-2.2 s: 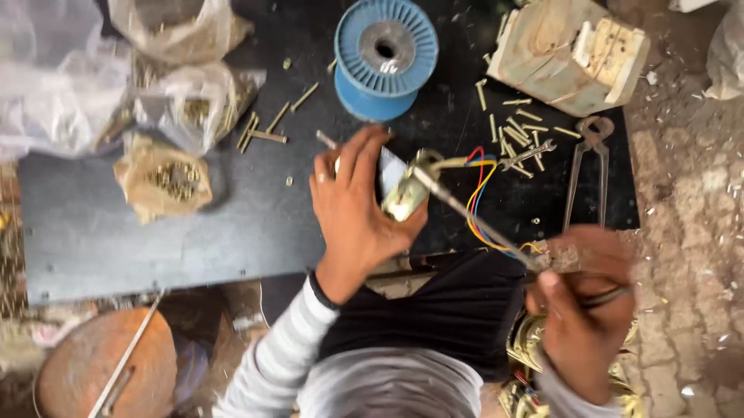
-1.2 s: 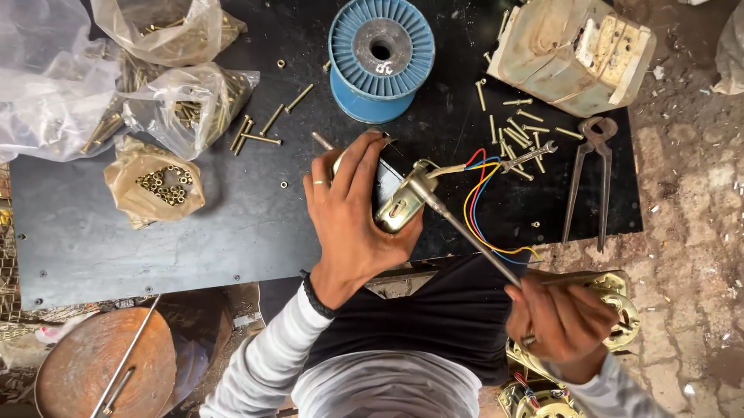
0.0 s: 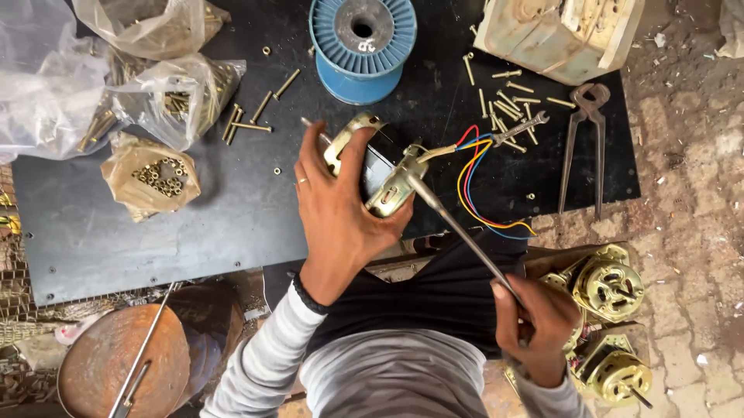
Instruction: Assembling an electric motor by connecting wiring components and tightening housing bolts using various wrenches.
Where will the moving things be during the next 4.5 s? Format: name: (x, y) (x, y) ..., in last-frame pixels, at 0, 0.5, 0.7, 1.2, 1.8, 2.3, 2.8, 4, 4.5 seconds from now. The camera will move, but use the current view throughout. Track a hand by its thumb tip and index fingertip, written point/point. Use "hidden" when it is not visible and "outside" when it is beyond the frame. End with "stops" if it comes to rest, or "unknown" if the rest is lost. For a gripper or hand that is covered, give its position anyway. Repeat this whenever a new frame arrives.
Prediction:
brass-colored electric motor with colored wires: (373, 167) (360, 155) (366, 152) (387, 161) (380, 163) (378, 164) (385, 158) (379, 170) (388, 158)
long steel T-handle socket wrench: (467, 240) (522, 248) (482, 232) (443, 251) (639, 294) (477, 214) (483, 220) (425, 219) (493, 178)
left hand: (404, 191)/(368, 126) (364, 194)/(402, 181) (379, 255)/(400, 196) (408, 149)/(422, 153) (405, 199)/(378, 123) (387, 203)/(405, 137) (425, 176)/(371, 164) (380, 181)/(354, 96) (433, 172)/(414, 150)
right hand: (502, 283)/(503, 277) (522, 298)/(513, 295) (497, 290)/(486, 280) (496, 276)/(435, 261) (604, 291)/(599, 273) (479, 266)/(469, 235) (478, 263)/(478, 234) (442, 268)/(431, 234) (485, 223)/(487, 197)

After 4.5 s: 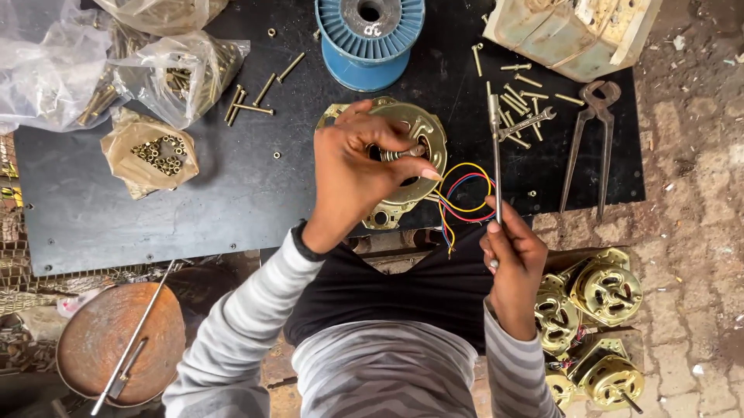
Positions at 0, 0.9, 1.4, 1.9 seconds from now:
long steel T-handle socket wrench: (498, 180) (621, 223) (493, 202) (466, 147)
left hand: (436, 171)/(417, 148) (408, 161)/(376, 75) (419, 166)/(435, 144) (421, 154)/(435, 115)
right hand: (488, 225)/(491, 199) (571, 251)/(584, 225) (480, 249)/(483, 218) (476, 184)/(477, 157)

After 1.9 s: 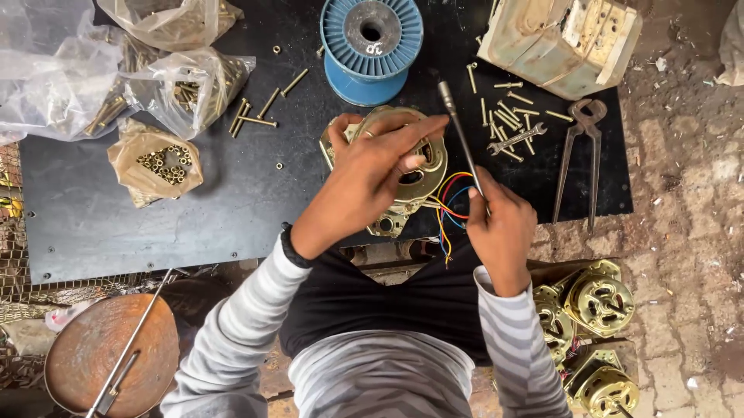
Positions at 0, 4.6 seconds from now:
brass-colored electric motor with colored wires: (392, 161) outside
long steel T-handle socket wrench: (466, 151) (469, 118)
left hand: (424, 156)/(438, 119) outside
right hand: (476, 188)/(477, 161) (476, 160)/(480, 143)

